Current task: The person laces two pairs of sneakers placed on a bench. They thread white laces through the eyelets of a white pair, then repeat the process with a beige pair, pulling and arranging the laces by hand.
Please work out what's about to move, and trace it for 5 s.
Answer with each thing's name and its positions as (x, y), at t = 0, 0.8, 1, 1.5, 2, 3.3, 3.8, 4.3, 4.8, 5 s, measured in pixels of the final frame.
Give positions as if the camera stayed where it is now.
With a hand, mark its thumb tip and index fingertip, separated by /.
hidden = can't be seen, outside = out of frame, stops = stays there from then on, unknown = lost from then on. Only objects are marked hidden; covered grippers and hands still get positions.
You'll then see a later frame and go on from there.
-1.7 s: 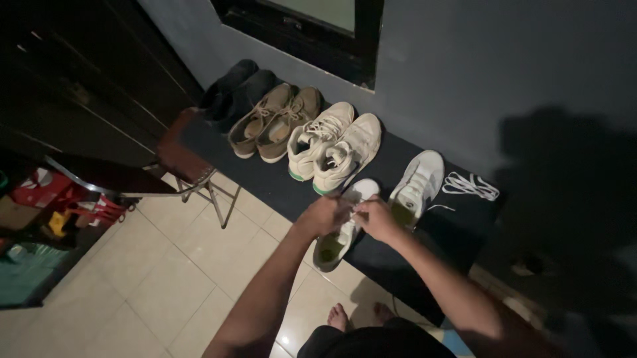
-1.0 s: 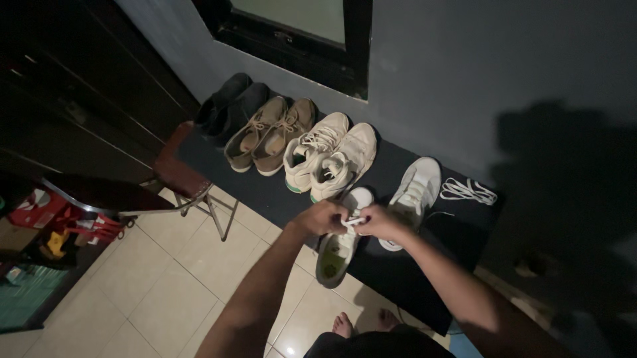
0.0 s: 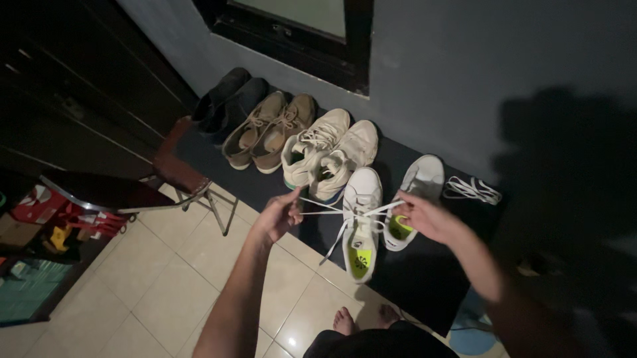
white sneaker with black swoosh: (361, 225) (382, 232) (383, 235) (364, 228) (362, 229) (363, 237) (359, 242) (360, 243) (351, 242) (351, 243)
white shoelace: (352, 213) (351, 218) (348, 218) (375, 216) (386, 214) (373, 216) (370, 220) (362, 218) (350, 219) (338, 214)
left hand: (296, 189)/(294, 202) (333, 224)/(332, 220) (366, 242)/(362, 231) (342, 243)/(342, 236) (342, 244)/(342, 243) (371, 221)/(369, 208) (361, 225)/(364, 216) (338, 204)/(338, 202) (345, 210)/(336, 216) (309, 192)/(306, 198)
right hand: (401, 194)/(397, 203) (374, 211)/(376, 219) (378, 217)/(381, 223) (421, 211)/(404, 216) (442, 204)/(435, 212) (380, 217)/(383, 211) (372, 229)/(378, 221) (382, 234)/(390, 228) (359, 230)/(371, 226) (362, 231)/(375, 229)

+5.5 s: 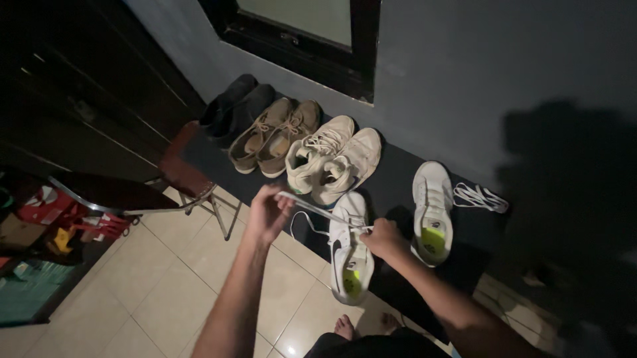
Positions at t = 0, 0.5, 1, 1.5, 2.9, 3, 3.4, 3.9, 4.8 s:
white shoelace: (326, 214) (294, 213) (328, 227) (352, 230) (388, 227) (390, 226) (408, 231) (360, 223) (402, 238)
left hand: (283, 190)/(280, 201) (245, 196)/(243, 204) (282, 241)/(279, 245) (339, 244)/(334, 235) (343, 243)/(335, 238) (344, 243)/(336, 236) (347, 243)/(336, 236) (353, 230)/(353, 219) (349, 238)/(345, 239)
right hand: (364, 234)/(374, 234) (362, 233)/(372, 240) (354, 227)/(359, 226) (374, 232)/(371, 234) (435, 212)/(451, 224) (449, 212)/(459, 225) (450, 227)/(455, 231) (360, 231)/(363, 221) (364, 238)/(363, 242)

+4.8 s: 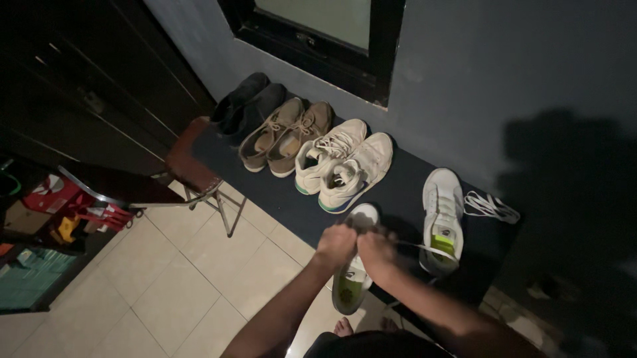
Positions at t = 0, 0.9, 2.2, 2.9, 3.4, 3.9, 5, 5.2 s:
white shoelace: (406, 245) (370, 247) (377, 253) (368, 246) (364, 252) (359, 247) (355, 237) (348, 237)
left hand: (351, 242)/(348, 243) (354, 242)/(356, 237) (355, 252)/(358, 245) (353, 241)/(355, 233) (355, 256)/(355, 248) (349, 248)/(343, 242) (343, 223)/(337, 234) (329, 226)/(324, 235)
right hand: (367, 243)/(366, 247) (366, 244)/(366, 243) (364, 248)/(369, 243) (364, 244)/(367, 243) (363, 250)/(362, 247) (368, 244)/(368, 243) (363, 257)/(363, 237) (361, 253)/(363, 237)

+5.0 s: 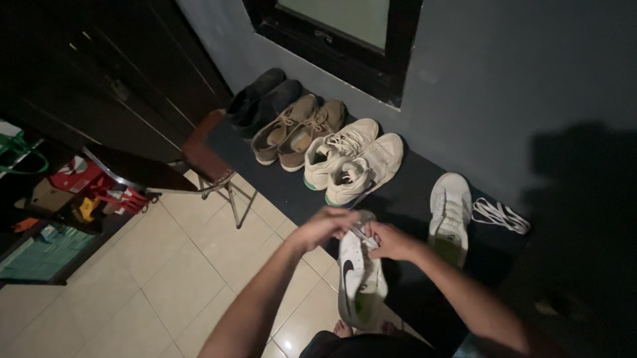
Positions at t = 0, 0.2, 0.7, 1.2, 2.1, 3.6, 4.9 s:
white sneaker with black swoosh: (359, 271) (357, 268) (358, 262) (357, 259) (357, 259) (362, 255) (355, 253)
white shoelace: (361, 236) (354, 235) (334, 221) (323, 221) (321, 237) (379, 236) (395, 236)
left hand: (350, 220)/(343, 231) (336, 223)/(330, 230) (299, 205)/(299, 213) (286, 201)/(286, 211) (298, 232)/(302, 233) (345, 254)/(346, 254) (345, 245)/(344, 240)
right hand: (368, 256)/(369, 237) (366, 252)/(370, 237) (364, 243)/(368, 232) (366, 239)/(369, 230) (366, 237)/(370, 234) (403, 243)/(395, 243) (447, 235)/(436, 245)

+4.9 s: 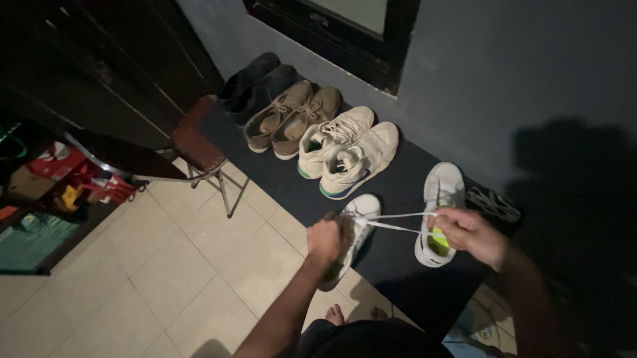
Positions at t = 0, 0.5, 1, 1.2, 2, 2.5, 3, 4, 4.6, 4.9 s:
white shoelace: (392, 222) (386, 250) (362, 224) (362, 222) (360, 223) (358, 223) (363, 224) (371, 233) (372, 252) (382, 261)
left hand: (342, 232)/(340, 227) (349, 231)/(346, 223) (353, 232)/(350, 225) (352, 231)/(351, 225) (354, 230)/(355, 223) (351, 227)/(354, 221) (351, 223)/(352, 216) (349, 222)/(348, 213) (349, 235)/(350, 216) (338, 242)/(342, 226)
right hand: (443, 221)/(433, 231) (407, 248)/(409, 236) (358, 231)/(363, 229) (358, 227)/(361, 226) (356, 230)/(363, 224) (354, 232)/(360, 227) (361, 232)/(369, 227) (371, 235)/(375, 237) (346, 337)/(340, 333) (326, 349)/(317, 347)

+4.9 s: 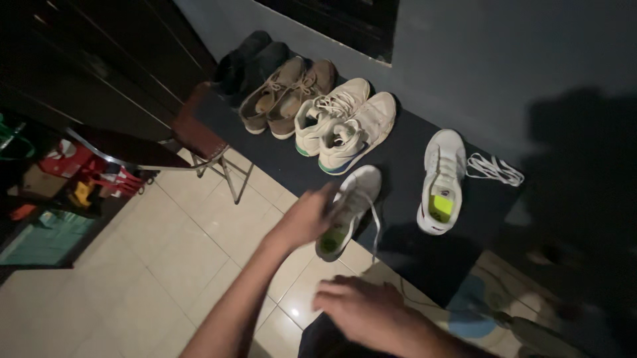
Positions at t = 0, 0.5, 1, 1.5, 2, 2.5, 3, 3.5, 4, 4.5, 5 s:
white sneaker with black swoosh: (348, 212) (348, 213) (344, 217) (349, 217) (355, 200) (357, 197) (362, 200) (364, 206) (364, 207) (365, 213) (364, 215)
white shoelace: (377, 227) (310, 262) (325, 233) (357, 191) (361, 168) (408, 113) (432, 69) (384, 169) (385, 160) stops
left hand: (334, 213)/(337, 197) (277, 295)/(293, 311) (309, 264)/(307, 252) (359, 206)/(350, 185) (366, 200)/(352, 187) (368, 200)/(351, 182) (376, 204)/(355, 185) (362, 195)/(360, 192) (353, 200)/(355, 201) (353, 204)/(355, 203) (356, 201)/(357, 190)
right hand: (326, 313)/(318, 312) outside/(275, 356) (356, 191)/(359, 189) (358, 188)/(363, 188) (359, 162)/(363, 171) (412, 8)/(411, 33) outside (396, 166)/(393, 166) (370, 183)/(361, 180) (363, 179)/(362, 179) (358, 180)/(355, 179)

